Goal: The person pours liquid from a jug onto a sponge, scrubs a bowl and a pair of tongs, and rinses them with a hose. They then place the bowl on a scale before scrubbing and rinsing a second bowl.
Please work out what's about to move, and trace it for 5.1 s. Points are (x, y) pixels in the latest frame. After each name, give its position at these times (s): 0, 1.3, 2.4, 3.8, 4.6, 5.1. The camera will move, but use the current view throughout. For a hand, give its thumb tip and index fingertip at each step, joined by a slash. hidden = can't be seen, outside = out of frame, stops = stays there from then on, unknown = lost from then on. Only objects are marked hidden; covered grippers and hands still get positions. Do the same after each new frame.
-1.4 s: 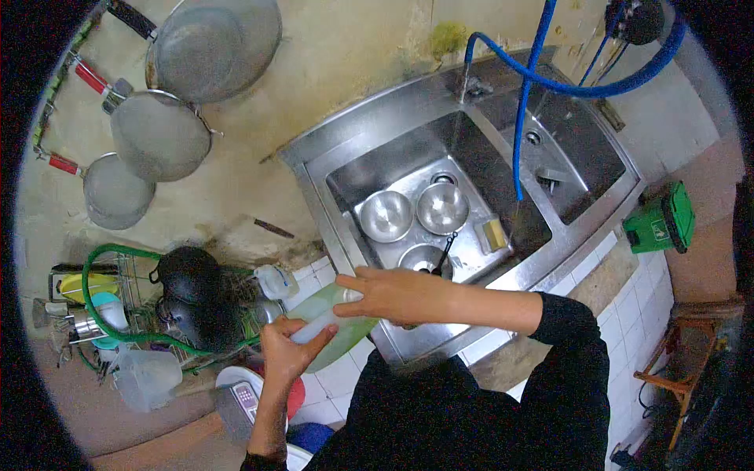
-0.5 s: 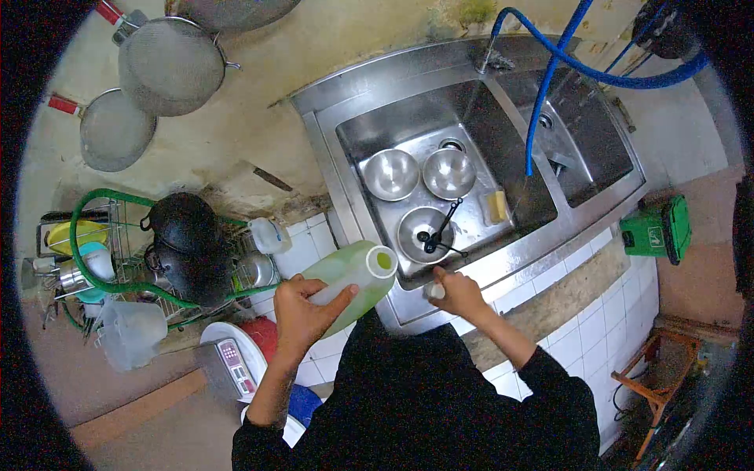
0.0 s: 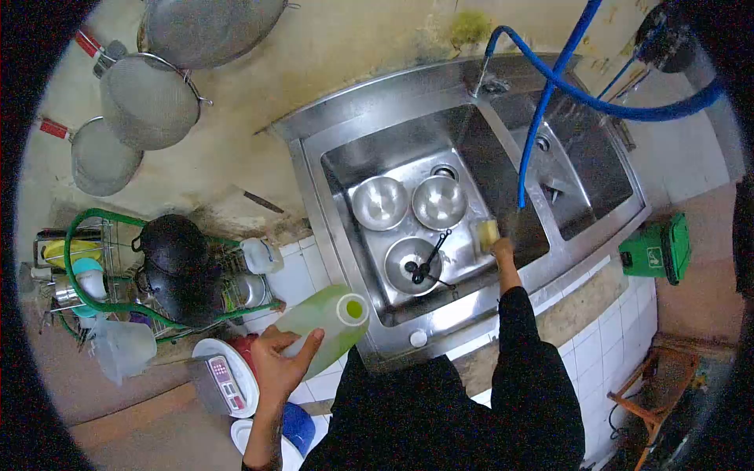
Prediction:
plastic jug of green dish soap: (318, 330) (329, 317) (346, 311) (317, 319) (332, 312) (329, 322)
yellow sponge: (489, 234) (418, 253) (422, 278) (438, 260) (410, 278) (405, 279)
clear plastic sponge tray: (485, 237) (418, 257) (420, 278) (438, 261) (409, 279) (404, 280)
left hand: (317, 334)/(307, 337) (353, 313)/(328, 312) (372, 298)/(345, 305) (321, 323)/(311, 327) (371, 304)/(347, 303) (339, 315)/(328, 328)
right hand: (491, 246)/(496, 244) (449, 265)/(447, 257) (453, 284)/(445, 273) (469, 271)/(461, 258) (440, 292)/(436, 277) (442, 295)/(432, 278)

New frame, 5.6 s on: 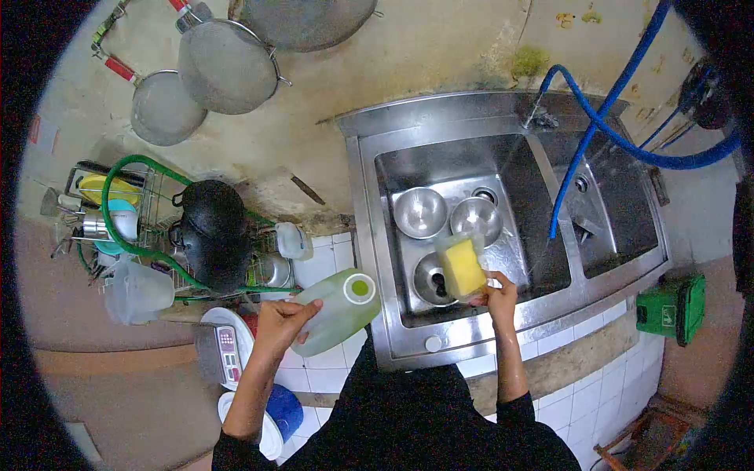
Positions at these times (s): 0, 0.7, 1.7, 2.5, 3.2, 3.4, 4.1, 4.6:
plastic jug of green dish soap: (336, 310) (337, 301) (319, 255) (312, 247) stops
white jug cap: (434, 344) (434, 344) (434, 344) (434, 344) (434, 344) (431, 331) (423, 288) (314, 225)
yellow sponge: (464, 266) (510, 254) (516, 259) stops
clear plastic sponge tray: (462, 266) (510, 257) (521, 262) (511, 259) stops
left hand: (318, 304)/(312, 326) (326, 300)/(327, 306) (310, 260)/(310, 257) (299, 220)/(296, 214) (545, 244)/(547, 242) (543, 241)/(545, 245) (416, 215)/(418, 213) (275, 333)/(277, 333)
right hand: (489, 288)/(483, 276) (505, 269)/(505, 268) (559, 270)/(555, 270) (553, 234)/(549, 230) (551, 272)/(547, 270) (520, 308)/(517, 303) (420, 293)/(419, 280) (314, 226)/(311, 220)

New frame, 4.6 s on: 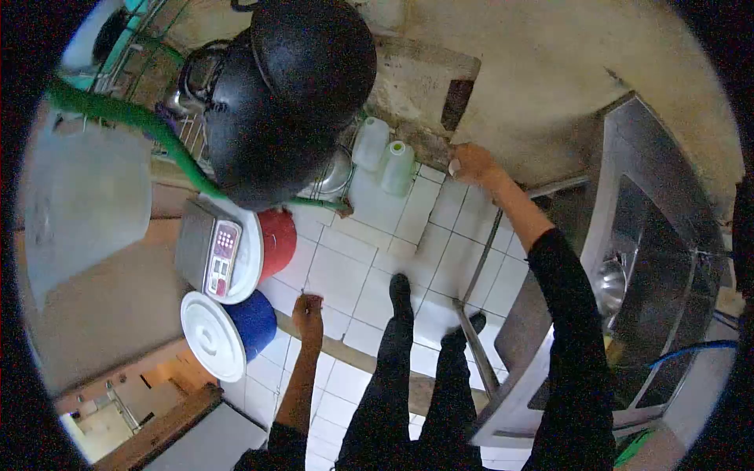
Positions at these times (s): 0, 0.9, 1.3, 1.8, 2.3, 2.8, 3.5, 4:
white jug cap: (454, 167) (411, 152) (398, 148) hidden hidden hidden hidden hidden
yellow sponge: (613, 350) (613, 350) (613, 350) (613, 350) (613, 350) (613, 350) (597, 328) (577, 339)
left hand: (315, 301)/(318, 301) (323, 324)/(327, 326) (319, 336)/(322, 334) (320, 335)/(323, 337) (357, 311)/(361, 309) (604, 324)/(603, 319) (605, 368)/(610, 363) (549, 331)/(538, 309)
right hand: (461, 174)/(458, 160) (389, 148)/(395, 144) (392, 162)/(406, 140) (394, 146)/(397, 137) (392, 178)/(390, 171) (620, 361)/(621, 355) (589, 331)/(610, 325) (569, 352)/(581, 340)

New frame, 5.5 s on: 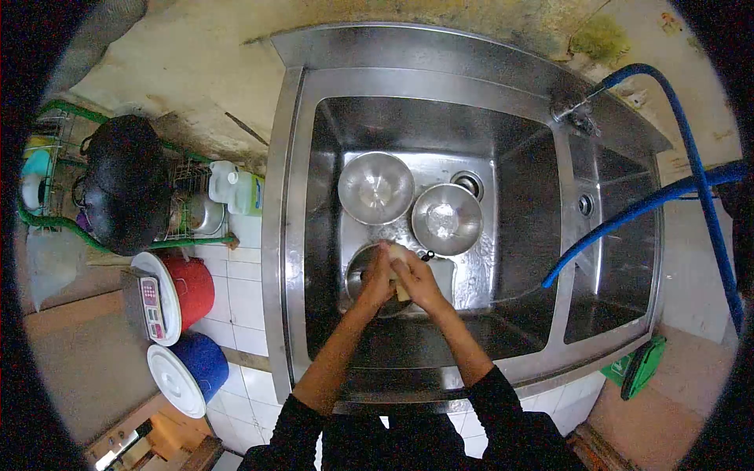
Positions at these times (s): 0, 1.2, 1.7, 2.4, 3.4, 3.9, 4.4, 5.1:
yellow sponge: (402, 273) (457, 275) (500, 278) (384, 245) (492, 298) (421, 269) (408, 269) (408, 284)
black measuring spoon: hidden (437, 258) (477, 279) stops
black measuring spoon: hidden hidden (405, 273) hidden (478, 275) stops
black measuring spoon: (391, 273) (391, 273) (391, 273) hidden (398, 266) (413, 271) (416, 270) (424, 267)
left hand: (380, 242)/(394, 246) (422, 249)/(426, 242) (383, 278)/(394, 279) (366, 244)/(385, 240) (373, 269)/(388, 269) (412, 264)/(394, 249) (385, 241)/(401, 240) (387, 251)/(402, 258)
right hand: (394, 263)/(392, 248) (442, 281)/(458, 277) (491, 285)/(505, 268) (386, 257)/(393, 246) (487, 289)/(497, 287) (413, 270)/(410, 252) (394, 260)/(404, 245) (398, 282)/(410, 269)

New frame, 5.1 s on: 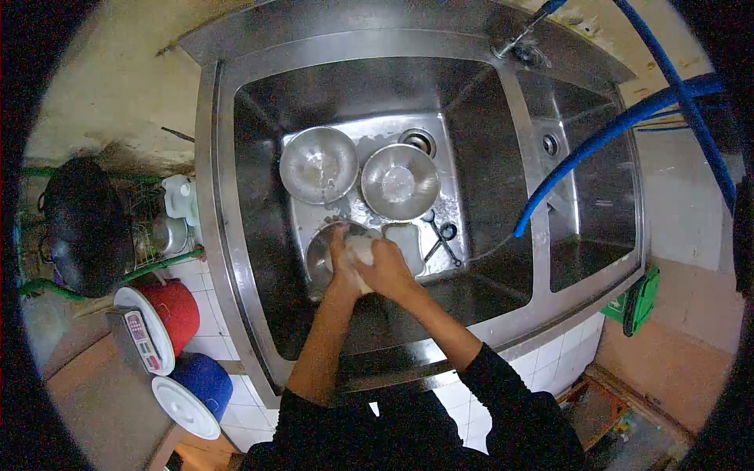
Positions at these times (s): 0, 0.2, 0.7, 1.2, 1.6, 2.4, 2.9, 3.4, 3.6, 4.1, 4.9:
yellow sponge: (360, 259) (397, 245) (466, 250) (404, 245) (397, 243) (324, 266) (360, 282) (382, 251) (400, 243) (405, 251) (405, 251)
steel bowl: (337, 259) (337, 259) (345, 261) (329, 244) (321, 229) (346, 252) (346, 269) (343, 266) (327, 258) stops
black measuring spoon: (363, 240) (363, 239) (422, 238) stops
steel wool scrubber: (530, 57) (530, 57) (530, 57) (530, 57) (530, 57) (530, 57) (530, 57) (530, 57) (530, 57) (523, 57) (489, 224)
left hand: (336, 228)/(355, 231) (351, 208)/(366, 215) (322, 258)/(299, 247) (327, 269)/(315, 254) (307, 259)/(291, 234) (322, 288)/(299, 248) (319, 285)/(308, 237) (328, 274)/(312, 233) (324, 259)/(302, 227) (315, 270)/(310, 239) (329, 271)/(309, 243)
right hand: (349, 259)/(362, 242) (372, 238)/(387, 230) (461, 254)/(465, 244) (403, 262)/(403, 250) (392, 260)/(400, 242) (331, 274)/(325, 250) (364, 288)/(348, 266) (385, 282)/(375, 263) (403, 263)/(403, 247) (512, 60)/(534, 58) (490, 235)/(486, 218)

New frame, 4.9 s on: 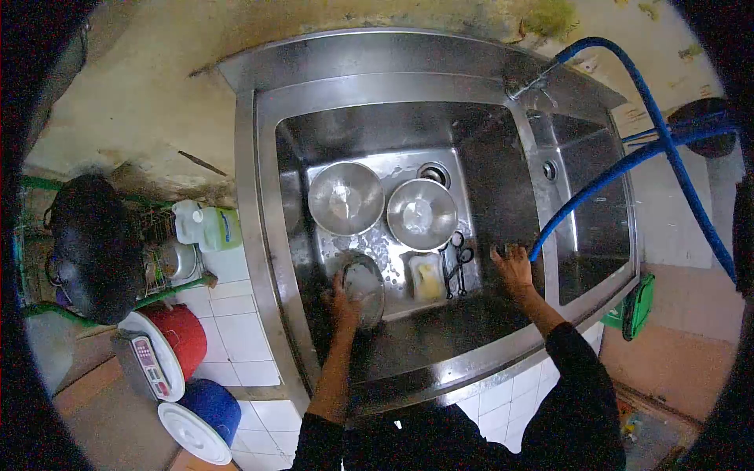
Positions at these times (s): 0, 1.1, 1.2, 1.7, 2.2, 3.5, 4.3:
steel bowl: (358, 290) (371, 277) (371, 277) (370, 275) (374, 275) (374, 271) (381, 268)
steel wool scrubber: (504, 251) (368, 307) (370, 278) (367, 277) (359, 288) (352, 272) (363, 266)
left hand: (359, 299)/(339, 274) (355, 292)/(340, 271) (354, 290)/(339, 268) (353, 291)/(344, 265) (353, 295)/(347, 265) (355, 288)/(343, 260) (363, 286)/(354, 252)
right hand: (505, 260)/(501, 245) (371, 293)/(370, 277) (367, 287)/(368, 275) (368, 281)/(368, 270) (370, 291)/(369, 282) (364, 271)/(364, 267) (365, 267)/(365, 258)

